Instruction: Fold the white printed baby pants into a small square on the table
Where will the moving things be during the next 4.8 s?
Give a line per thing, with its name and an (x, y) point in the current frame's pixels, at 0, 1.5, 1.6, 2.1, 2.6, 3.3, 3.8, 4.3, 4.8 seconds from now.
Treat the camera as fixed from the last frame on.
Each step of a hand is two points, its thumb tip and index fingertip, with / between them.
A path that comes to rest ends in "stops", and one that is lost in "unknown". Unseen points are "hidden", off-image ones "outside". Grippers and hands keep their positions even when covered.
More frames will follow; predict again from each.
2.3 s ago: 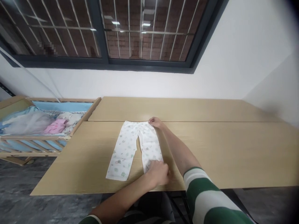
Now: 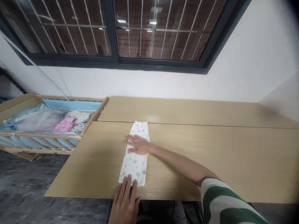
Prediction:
white printed baby pants: (136, 156) (154, 153) (153, 150) (153, 145) (150, 151) (152, 148) (151, 140) (150, 138) (149, 138)
left hand: (132, 195)/(136, 181) (149, 142)/(150, 141) (147, 133)/(149, 133) (158, 174)/(155, 166) (158, 172)/(155, 160) (143, 157)/(145, 156) (143, 133)/(142, 135) (143, 138)/(141, 135) (153, 147)/(150, 135)
right hand: (128, 150)/(124, 141) (158, 144)/(156, 138) (155, 137)/(154, 132) (148, 169)/(137, 156) (147, 145)/(141, 137) (153, 141)/(149, 136) (157, 139)/(154, 139) (156, 136)/(159, 128) (150, 142)/(147, 133)

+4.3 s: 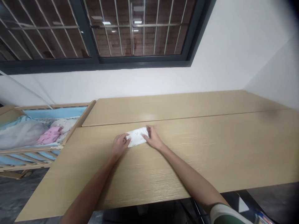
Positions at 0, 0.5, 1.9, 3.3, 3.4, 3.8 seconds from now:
left hand: (129, 139)/(129, 136) (140, 147)/(137, 134) unknown
right hand: (143, 135)/(146, 126) (137, 141)/(134, 132) (143, 135)/(147, 129) (141, 138)/(141, 128) (141, 139)/(140, 129) (141, 139)/(140, 131)

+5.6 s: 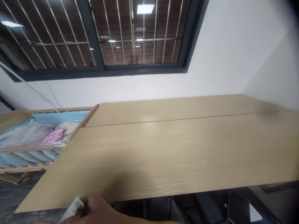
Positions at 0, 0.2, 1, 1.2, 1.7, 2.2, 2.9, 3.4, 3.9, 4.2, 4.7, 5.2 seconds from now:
white printed baby pants: hidden (74, 210) (133, 161) (137, 160) (135, 150) (135, 150) (134, 148) (131, 149) (123, 158) (121, 159) (122, 153) (123, 157)

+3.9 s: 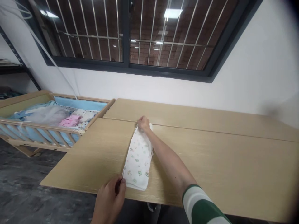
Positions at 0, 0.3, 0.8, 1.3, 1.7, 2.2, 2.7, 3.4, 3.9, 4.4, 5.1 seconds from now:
white printed baby pants: (139, 157) (139, 158) (140, 152) (138, 156) (147, 158) (152, 156) (159, 172) (151, 153) (154, 152) (152, 155) (152, 157)
left hand: (124, 179)/(124, 187) (126, 186)/(125, 176) (138, 201)/(139, 184) (137, 199)/(141, 183) (151, 203)/(154, 188) (142, 196)/(151, 187) unknown
right hand: (139, 122)/(139, 120) (130, 126)/(131, 122) (126, 167)/(121, 155) (134, 130)/(134, 124) (140, 133)/(138, 126) (151, 169)/(146, 163) (180, 219)/(165, 218) (156, 137)/(155, 136) (144, 176)/(134, 160) (143, 157)/(137, 145) (144, 146)/(140, 135)

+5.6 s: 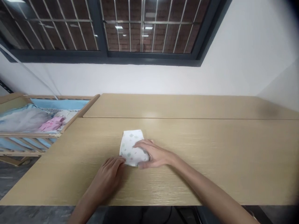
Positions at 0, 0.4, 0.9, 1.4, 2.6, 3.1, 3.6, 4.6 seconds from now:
white printed baby pants: (133, 148) (133, 140) (136, 138) (134, 137) (135, 137) (135, 137) (136, 138) (128, 160)
left hand: (122, 165)/(126, 163) (122, 147)/(122, 144) (129, 136)/(125, 130) (126, 137)/(127, 130) (139, 144)/(133, 131) (137, 144)/(129, 131) (130, 145)/(132, 138) (138, 176)/(127, 158)
right hand: (139, 168)/(133, 148) (143, 141)/(139, 142) (144, 135)/(147, 126) (143, 135)/(141, 128) (137, 141)/(137, 130) (138, 143)/(139, 129) (142, 143)/(141, 135) (128, 151)/(127, 138)

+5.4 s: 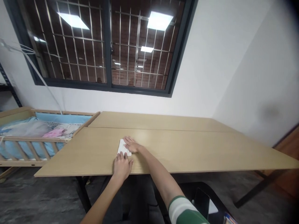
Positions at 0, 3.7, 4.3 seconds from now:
white printed baby pants: (124, 148) (111, 161) (126, 155)
right hand: (124, 144)/(124, 138) (138, 137)/(134, 137) (141, 136)/(138, 137)

